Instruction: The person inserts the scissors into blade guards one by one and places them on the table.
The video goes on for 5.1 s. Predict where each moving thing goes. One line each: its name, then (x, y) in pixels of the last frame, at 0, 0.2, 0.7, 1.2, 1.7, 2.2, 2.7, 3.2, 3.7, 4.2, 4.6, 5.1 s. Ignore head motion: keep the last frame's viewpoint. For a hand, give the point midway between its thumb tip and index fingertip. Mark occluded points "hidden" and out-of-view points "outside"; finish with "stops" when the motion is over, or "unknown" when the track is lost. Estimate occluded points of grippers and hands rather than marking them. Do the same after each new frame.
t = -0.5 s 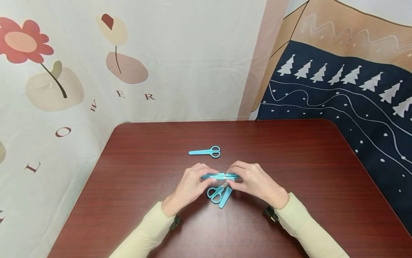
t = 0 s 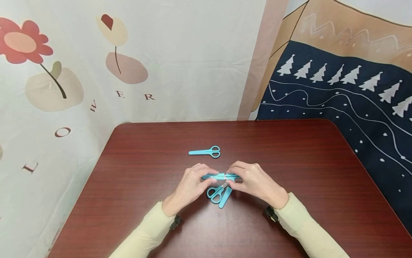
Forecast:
blue-handled scissors: (229, 176) (228, 176) (229, 177) (227, 177) (227, 176) (226, 177) (226, 177) (226, 176) (225, 171) (216, 165) stops
blue blade guard: (215, 176) (215, 176) (215, 177) (215, 177) (214, 177) (212, 178) (212, 178) (213, 177) (209, 173) (202, 165) stops
left hand: (211, 178) (211, 179) (212, 179) (213, 179) (214, 179) (213, 180) (212, 180) (211, 179) (205, 175) (197, 168) stops
right hand: (222, 181) (222, 181) (222, 181) (221, 180) (221, 180) (220, 180) (220, 180) (219, 179) (227, 171) (241, 168) (244, 169) (244, 168)

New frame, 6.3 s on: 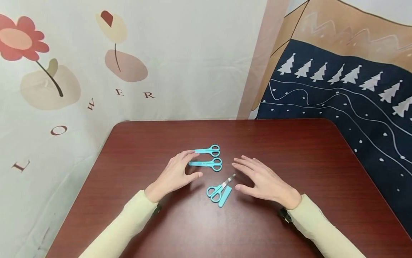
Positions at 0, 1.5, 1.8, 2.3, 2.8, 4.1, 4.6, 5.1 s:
blue-handled scissors: (220, 188) (215, 194) (222, 183) (242, 170) (249, 170) (252, 171) (253, 171) (256, 171)
right hand: (229, 177) (204, 195) (213, 185) (232, 172) (253, 178) (243, 173) (250, 173) (250, 175)

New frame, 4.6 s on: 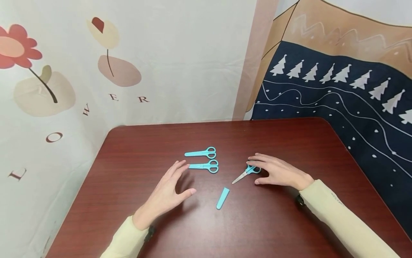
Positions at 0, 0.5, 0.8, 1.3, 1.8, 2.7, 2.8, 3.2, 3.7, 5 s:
blue-handled scissors: (248, 171) (252, 172) (256, 173) (260, 174) (263, 174) (263, 174) (263, 174) (262, 174) (260, 175) (246, 178)
blue blade guard: (223, 199) (223, 199) (223, 199) (223, 199) (225, 196) (219, 192) (219, 192) (219, 193) (218, 194) (202, 184)
left hand: (186, 178) (195, 183) (207, 189) (219, 196) (219, 196) (216, 196) (215, 196) (214, 195) (212, 195) (199, 186)
right hand: (246, 174) (246, 176) (252, 176) (256, 177) (259, 178) (259, 178) (259, 178) (258, 179) (257, 178) (242, 181)

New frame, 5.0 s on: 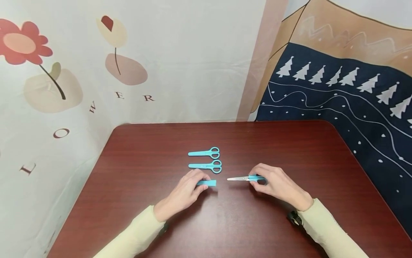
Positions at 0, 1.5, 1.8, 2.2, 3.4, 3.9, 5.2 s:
blue-handled scissors: (250, 178) (237, 181) (236, 182) (234, 182) (230, 183) stops
right hand: (245, 182) (232, 185) (231, 185) (229, 186) (224, 186) stops

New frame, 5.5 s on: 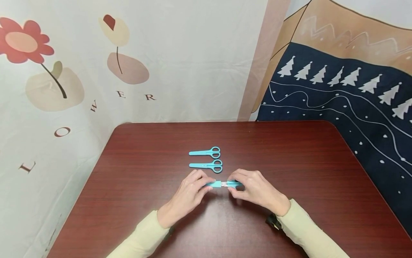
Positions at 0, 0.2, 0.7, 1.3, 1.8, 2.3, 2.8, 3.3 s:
blue-handled scissors: (230, 184) (230, 184) (230, 185) (227, 185) (225, 184) (221, 183) (217, 184) (216, 184)
blue blade guard: (214, 184) (214, 184) (218, 185) (215, 185) (213, 184) (207, 183) (204, 183) (203, 184)
left hand: (208, 186) (208, 185) (212, 185) (210, 186) (208, 185) (201, 185) (197, 185) (196, 186)
right hand: (224, 187) (224, 187) (222, 187) (219, 187) (217, 186) (227, 173) (238, 170) (246, 168)

